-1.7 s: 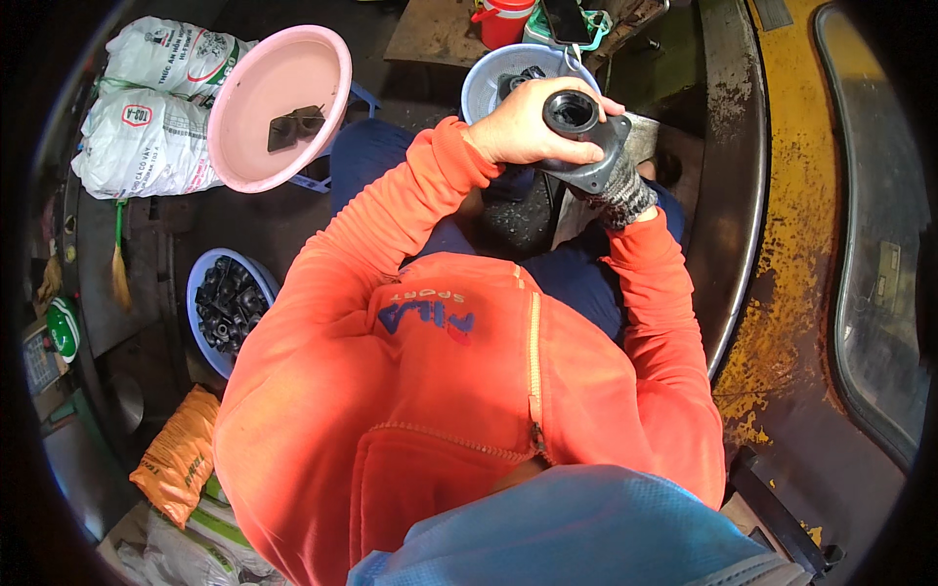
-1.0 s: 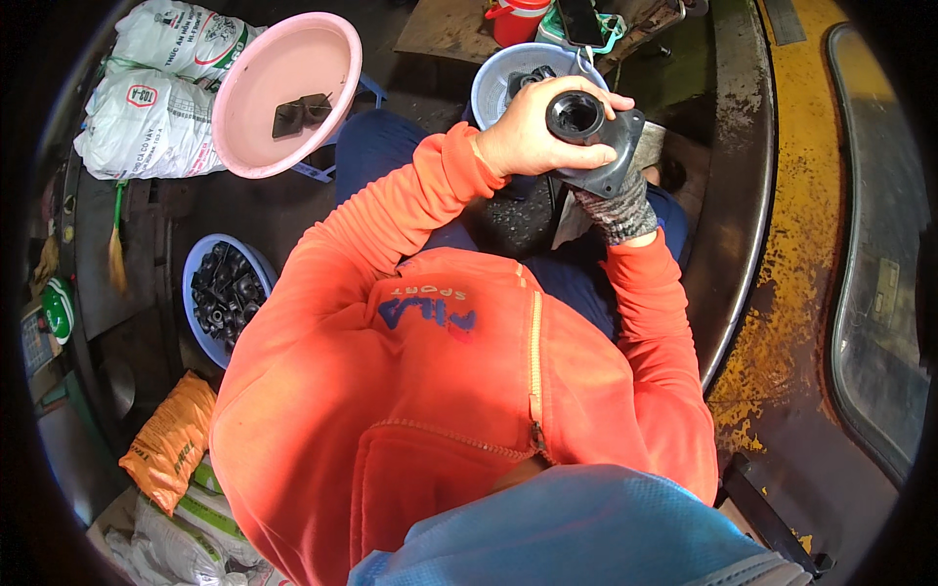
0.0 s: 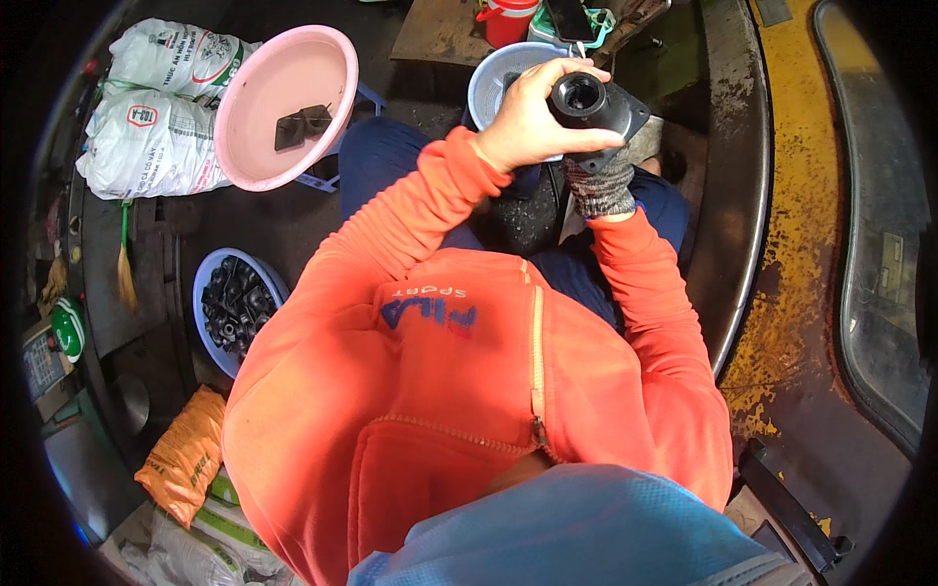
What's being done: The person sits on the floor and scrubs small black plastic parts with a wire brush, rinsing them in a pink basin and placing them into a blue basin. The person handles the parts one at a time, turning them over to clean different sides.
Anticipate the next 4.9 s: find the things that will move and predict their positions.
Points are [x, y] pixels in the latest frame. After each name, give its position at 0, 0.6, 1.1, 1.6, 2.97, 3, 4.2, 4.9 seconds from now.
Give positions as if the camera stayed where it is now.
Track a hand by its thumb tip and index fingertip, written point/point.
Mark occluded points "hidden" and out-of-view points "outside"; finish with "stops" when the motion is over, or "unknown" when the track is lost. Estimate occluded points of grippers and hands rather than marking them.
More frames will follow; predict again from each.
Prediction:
black plastic flanged part: [594, 111] [580, 143] [551, 173] [591, 112] [591, 128] [592, 129] [553, 99] [541, 140]
left hand: [607, 141]/[599, 83] [585, 156]/[596, 126] [538, 200]/[571, 169] [605, 146]/[610, 94] [607, 146]/[596, 103] [605, 148]/[598, 106] [541, 66]/[541, 51] [513, 84]/[566, 92]
right hand: [556, 118]/[568, 87] [542, 166]/[544, 121] [537, 192]/[532, 146] [555, 118]/[575, 84] [559, 127]/[569, 94] [558, 131]/[568, 96] [603, 91]/[593, 84] [574, 103]/[588, 79]

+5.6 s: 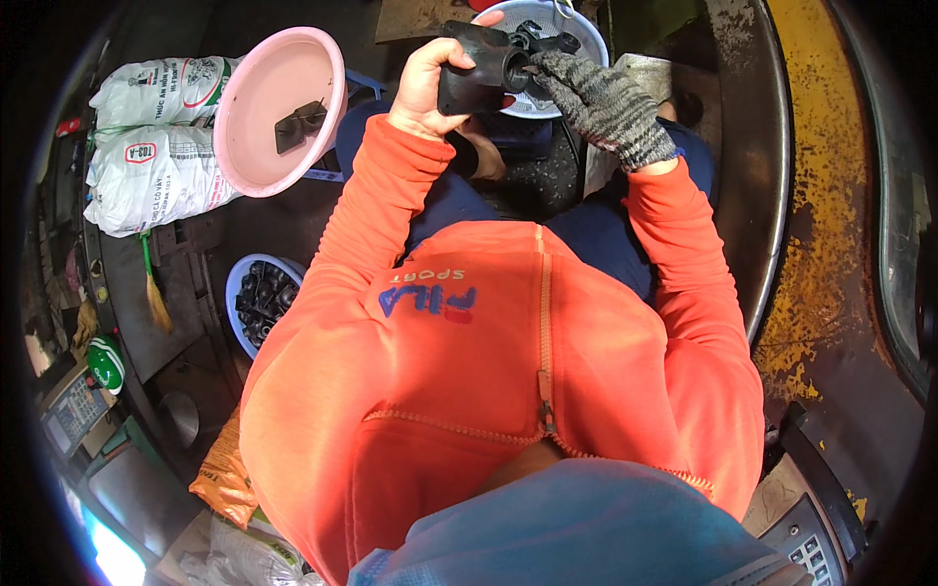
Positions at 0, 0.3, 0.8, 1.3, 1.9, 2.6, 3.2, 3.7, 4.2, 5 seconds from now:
black plastic flanged part: [478, 69] [477, 55] [502, 44] [515, 70] [475, 79] [468, 60] [483, 36] [502, 43] [331, 70] hidden
left hand: [462, 57]/[507, 22] [459, 54]/outside [488, 69]/[493, 3] [454, 71]/[492, 4] [455, 60]/[503, 33] [448, 64]/outside [490, 66]/outside [499, 75]/outside [285, 82]/[301, 59] [514, 141]/[533, 112]
right hand: [556, 93]/[536, 67] [543, 109]/[523, 69] [542, 129]/[522, 100] [551, 79]/[548, 46] [558, 72]/[544, 47] [537, 112]/[519, 71] [522, 121]/[518, 61] [568, 85]/[538, 80] [591, 34]/[578, 37] [503, 124]/[495, 96]

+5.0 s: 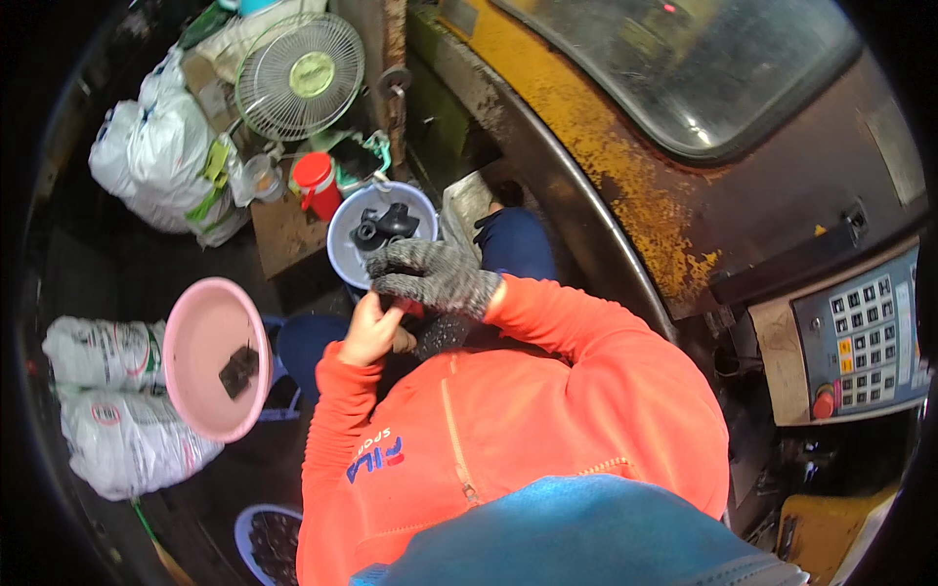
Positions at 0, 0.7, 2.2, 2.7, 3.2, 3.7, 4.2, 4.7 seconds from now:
small trimming knife with green handle: hidden [384, 280] [378, 261] [371, 265] stops
yellow sliding machine door with window: [674, 125] [666, 118] [568, 62] [537, 44] [556, 39] [517, 4] outside hidden
left hand: [407, 302]/[408, 274] [401, 287]/[401, 285] [367, 252]/[363, 261] [319, 385]/[318, 383] [338, 430]/[334, 430] [276, 320]/[276, 317] [300, 290]/[305, 290] [295, 283]/[308, 279]
right hand: [391, 292]/[377, 276] [780, 228]/[786, 213] [570, 27]/[573, 24] [586, 45]/[592, 30] [569, 48]/[580, 48] [570, 108]/[615, 98] [498, 442]/[521, 455] [446, 436]/[471, 442]

